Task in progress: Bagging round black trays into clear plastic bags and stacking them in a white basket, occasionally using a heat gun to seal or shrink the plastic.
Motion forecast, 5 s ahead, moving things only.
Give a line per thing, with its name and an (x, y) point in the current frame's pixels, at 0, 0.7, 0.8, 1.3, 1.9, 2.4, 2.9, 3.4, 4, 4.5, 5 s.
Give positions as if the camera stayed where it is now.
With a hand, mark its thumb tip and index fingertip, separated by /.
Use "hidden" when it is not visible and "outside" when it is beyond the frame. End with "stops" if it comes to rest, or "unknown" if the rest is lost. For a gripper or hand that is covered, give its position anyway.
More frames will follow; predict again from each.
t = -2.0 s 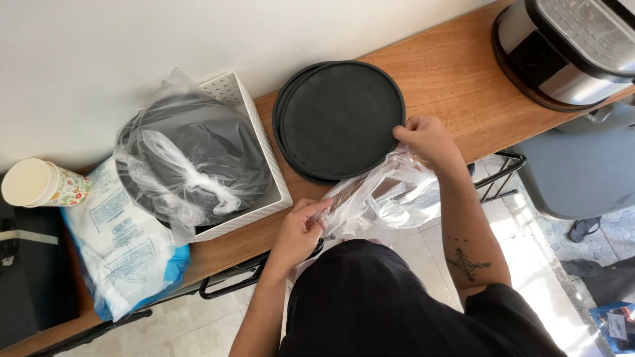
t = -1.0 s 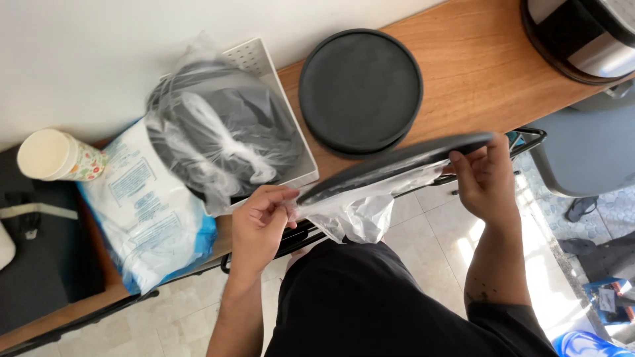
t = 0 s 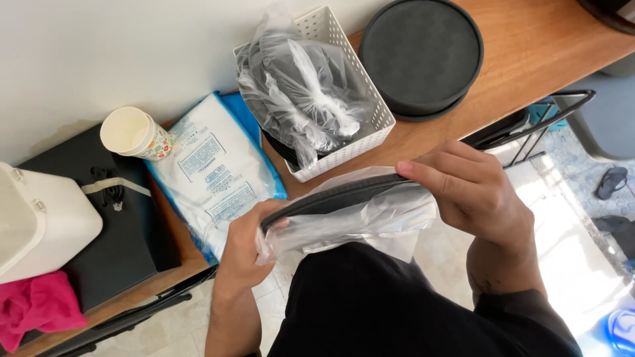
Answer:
round black tray: (342, 198) (315, 170) (317, 166) (356, 185) (318, 185) (325, 194) (371, 115) (362, 130) (270, 112) (339, 202) (329, 232)
clear plastic bag: (352, 220) (337, 190) (333, 176) (356, 179) (326, 169) (301, 178) (355, 104) (361, 105) (264, 109) (337, 160) (338, 211)
left hand: (273, 234)/(290, 206) (255, 198)/(239, 181) (248, 198)/(245, 184) (296, 208)/(320, 195) (265, 185)/(284, 189) (230, 193)/(236, 133) (243, 167)/(246, 176) (237, 174)/(248, 139) (189, 168)/(203, 155) (281, 230)/(289, 219) (271, 248)/(309, 238)
right hand: (439, 164)/(405, 164) (425, 129)/(396, 108) (433, 129)/(419, 146) (355, 123)/(312, 134) (376, 187)/(370, 190) (388, 164)/(381, 169) (446, 95)/(430, 71) (434, 108)/(433, 80) (375, 175)/(379, 171) (412, 156)/(385, 157) (383, 217)/(369, 213)

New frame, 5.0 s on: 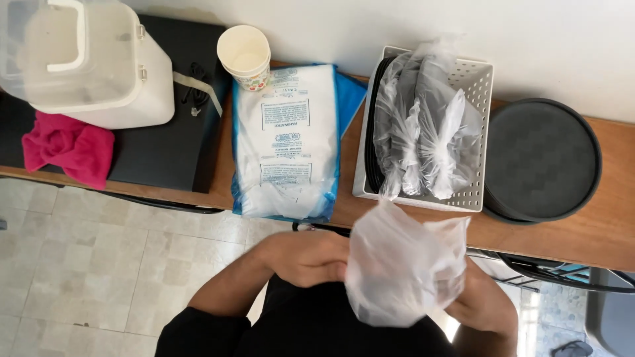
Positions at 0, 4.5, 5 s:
round black tray: (382, 278) hidden (427, 287)
clear plastic bag: (402, 266) (425, 279) (439, 289)
right hand: (428, 292)/(415, 277) (399, 282)/(386, 256) (419, 264)/(411, 271)

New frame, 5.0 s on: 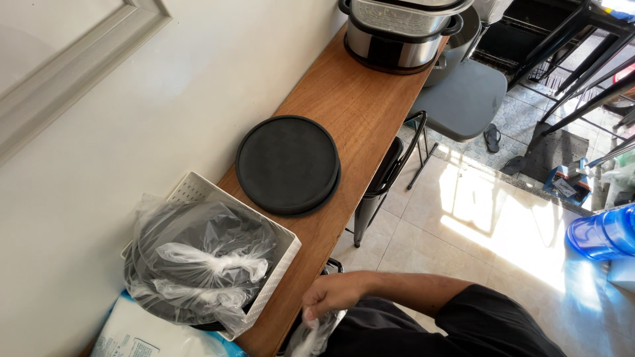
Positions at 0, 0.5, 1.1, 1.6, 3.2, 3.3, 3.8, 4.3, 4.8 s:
round black tray: (317, 335) outside (283, 310) (244, 162) (229, 254) stops
clear plastic bag: (313, 335) outside (283, 300) (251, 161) (229, 258) stops
right hand: (308, 319)/(313, 327) outside (338, 279)/(323, 252) (296, 216)/(310, 195) outside outside outside outside outside

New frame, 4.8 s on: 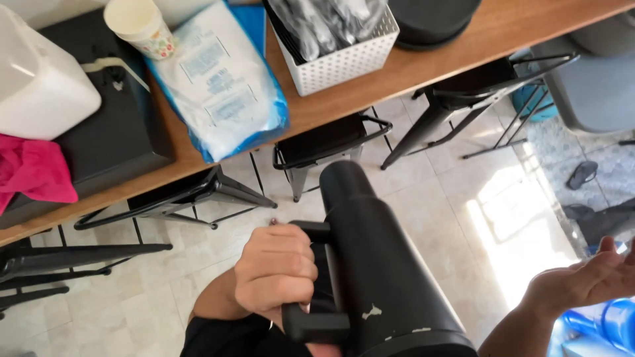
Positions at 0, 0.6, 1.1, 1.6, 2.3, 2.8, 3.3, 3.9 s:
black tumbler with handle: (382, 268) (440, 271) (384, 260) (366, 247) (408, 249) (442, 234) (443, 248) (387, 233)
black tumbler lid with straw: (422, 349) (489, 356) (429, 333) (466, 312) (516, 284) (563, 280) (552, 293) (433, 271)
left hand: (310, 303)/(305, 292) (371, 310)/(358, 300) (321, 288)/(314, 295) (303, 277)/(304, 294) (407, 280)/(368, 252) (432, 257)/(394, 232) (421, 283)/(389, 243) (382, 272)/(351, 244)
right hand: (617, 259)/outside (615, 295)/outside outside/(452, 324) (381, 299)/(379, 288) (514, 346)/(482, 263) (549, 314)/(516, 248) (535, 339)/(528, 265) (423, 304)/(399, 263)

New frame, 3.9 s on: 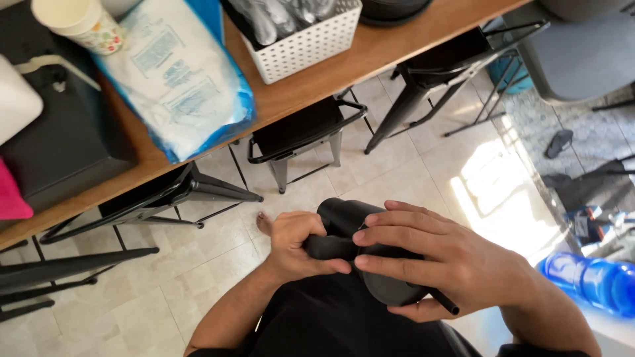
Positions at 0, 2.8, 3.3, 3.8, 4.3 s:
black tumbler with handle: (352, 230) outside outside outside outside
black tumbler lid with straw: (395, 270) outside outside outside outside
left hand: (348, 272)/(316, 245) outside outside outside outside
right hand: (387, 304)/(358, 265) (22, 187)/outside (201, 140)/(195, 118) (248, 148)/(229, 135) (176, 136)/(174, 107)

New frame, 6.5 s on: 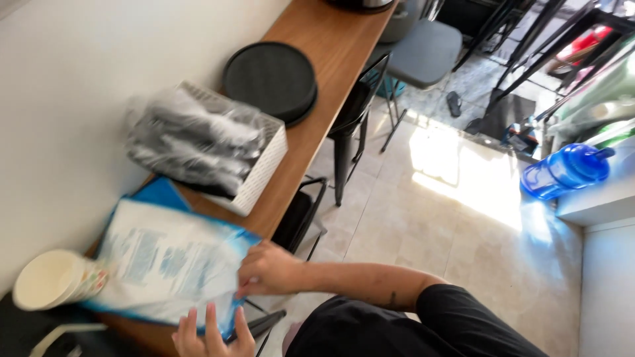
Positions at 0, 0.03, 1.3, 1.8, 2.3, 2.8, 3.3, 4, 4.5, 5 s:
round black tray: (269, 81) (269, 81) (269, 81) (269, 81) (269, 81) (269, 81) (269, 81) (269, 81) (271, 81) (292, 77)
clear plastic bag: hidden hidden (415, 160) (379, 105) (396, 63) (420, 23) (402, 70) (368, 96) (350, 97) (349, 82)
left hand: (238, 311)/(210, 307) (237, 304)/(213, 299) (416, 170)/(377, 129) (366, 78)/(353, 75) (398, 66)/(395, 68) (420, 29)/(410, 13) (392, 73)/(404, 72) (358, 140)/(351, 124) (368, 130)/(358, 120) (350, 113)/(338, 94)
right hand: (236, 297)/(245, 288) (239, 295)/(246, 288) (409, 106)/(401, 119) (387, 97)/(389, 101) (399, 60)/(400, 63) (431, 20)/(431, 19) (414, 63)/(416, 69) (348, 62)/(372, 52) (313, 56)/(333, 65) (337, 49)/(330, 51)

